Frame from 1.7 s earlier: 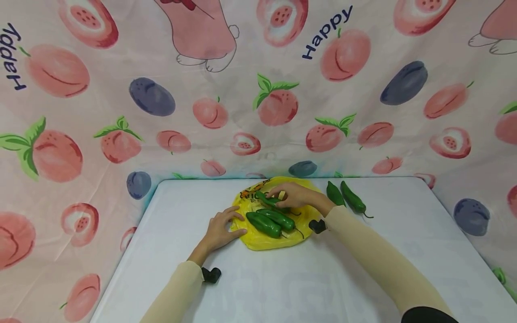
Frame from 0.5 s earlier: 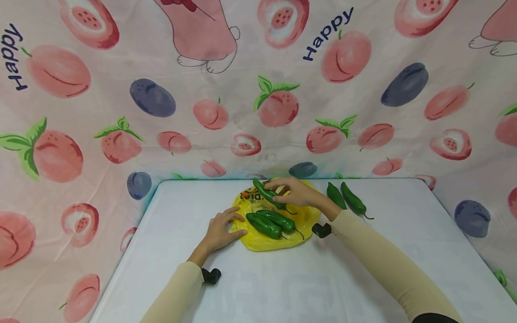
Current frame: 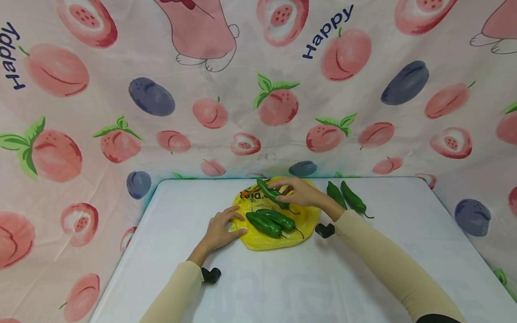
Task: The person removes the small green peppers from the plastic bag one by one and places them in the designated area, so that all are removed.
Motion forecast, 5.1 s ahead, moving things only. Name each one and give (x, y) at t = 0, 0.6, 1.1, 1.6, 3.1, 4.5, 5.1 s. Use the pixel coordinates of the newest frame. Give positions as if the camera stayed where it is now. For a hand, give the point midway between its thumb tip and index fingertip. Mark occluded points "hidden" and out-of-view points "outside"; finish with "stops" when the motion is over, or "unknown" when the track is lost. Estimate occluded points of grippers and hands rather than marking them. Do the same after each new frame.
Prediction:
small green pepper: (272, 194) (291, 190) (308, 188) (325, 188) (371, 193) (368, 200) (367, 200)
right hand: (273, 193) (292, 190) (309, 188) (325, 188) (371, 189) (367, 196) (366, 196)

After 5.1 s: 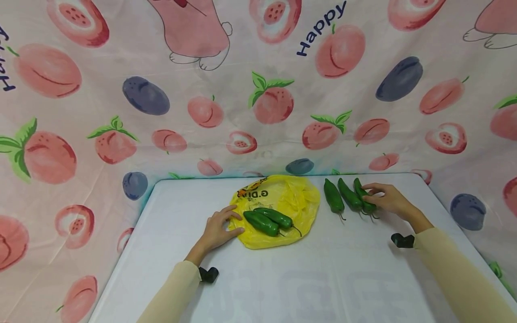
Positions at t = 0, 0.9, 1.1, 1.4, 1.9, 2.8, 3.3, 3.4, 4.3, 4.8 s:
right hand: (362, 193) (362, 193) (362, 193) (361, 193) (363, 190) (357, 181) (340, 176) (335, 176) (304, 175) (291, 180)

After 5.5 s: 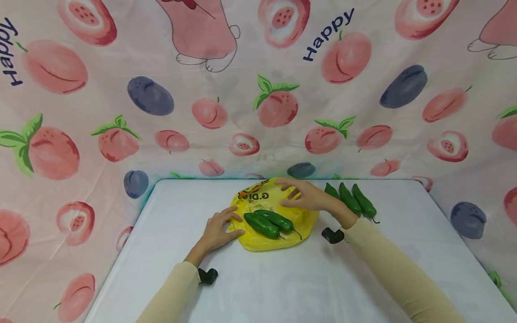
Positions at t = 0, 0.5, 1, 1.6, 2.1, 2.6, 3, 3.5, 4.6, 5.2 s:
small green pepper: (276, 219) (276, 219) (276, 219) (276, 219) (277, 219) (277, 218) (277, 217) (278, 213) (285, 210) (292, 214)
right hand: (279, 194) (274, 203) (273, 213) (274, 220) (274, 220) (274, 219) (275, 218) (277, 213) (286, 211) (293, 215)

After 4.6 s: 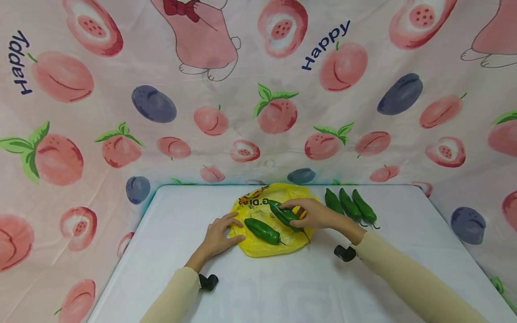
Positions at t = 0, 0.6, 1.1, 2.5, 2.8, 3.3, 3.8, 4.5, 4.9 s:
small green pepper: (285, 215) (292, 219) (300, 223) (330, 242) (335, 244) (343, 247) stops
right hand: (286, 216) (293, 220) (301, 225) (329, 241) (335, 242) (342, 243) stops

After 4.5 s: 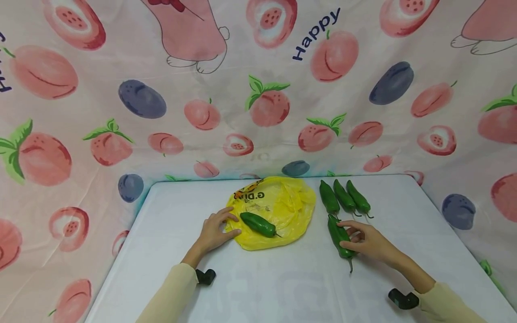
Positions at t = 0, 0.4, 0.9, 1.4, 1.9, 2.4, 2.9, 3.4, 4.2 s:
right hand: (338, 234) (339, 234) (338, 234) (344, 232) (345, 218) (345, 207) (345, 207) (342, 206) (321, 195)

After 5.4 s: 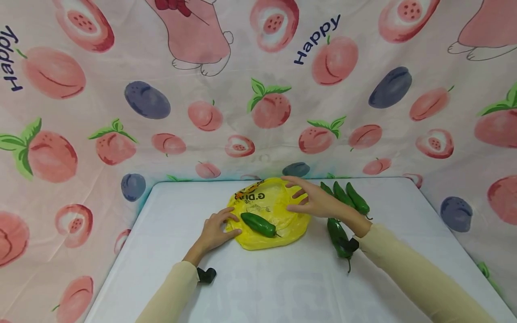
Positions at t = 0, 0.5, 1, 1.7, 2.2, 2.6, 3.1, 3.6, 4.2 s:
small green pepper: (259, 224) (259, 224) (259, 224) (259, 224) (259, 224) (259, 225) (259, 225) (259, 224) (259, 213)
right hand: (285, 194) (273, 198) (261, 205) (254, 216) (253, 222) (255, 225) (255, 226) (255, 225) (255, 215)

